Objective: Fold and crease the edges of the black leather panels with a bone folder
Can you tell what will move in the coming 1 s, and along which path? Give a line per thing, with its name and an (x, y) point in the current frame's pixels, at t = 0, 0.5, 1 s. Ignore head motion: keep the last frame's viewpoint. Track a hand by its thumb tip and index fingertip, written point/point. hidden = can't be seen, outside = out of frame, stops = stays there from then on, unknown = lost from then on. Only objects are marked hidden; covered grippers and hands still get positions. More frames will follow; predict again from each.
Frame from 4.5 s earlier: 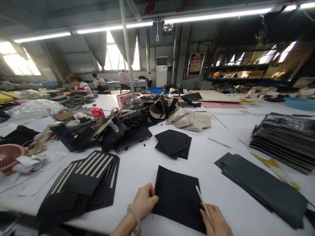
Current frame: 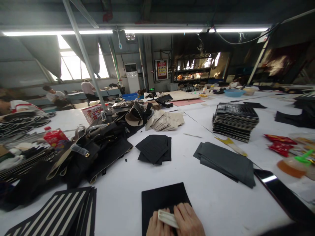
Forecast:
white bone folder: (168, 219) (167, 207) (165, 207)
left hand: (166, 222)/(169, 212) (168, 213)/(169, 201) (167, 212)/(167, 199)
right hand: (179, 219)/(173, 209) (178, 209)/(170, 199) (174, 209)/(168, 198)

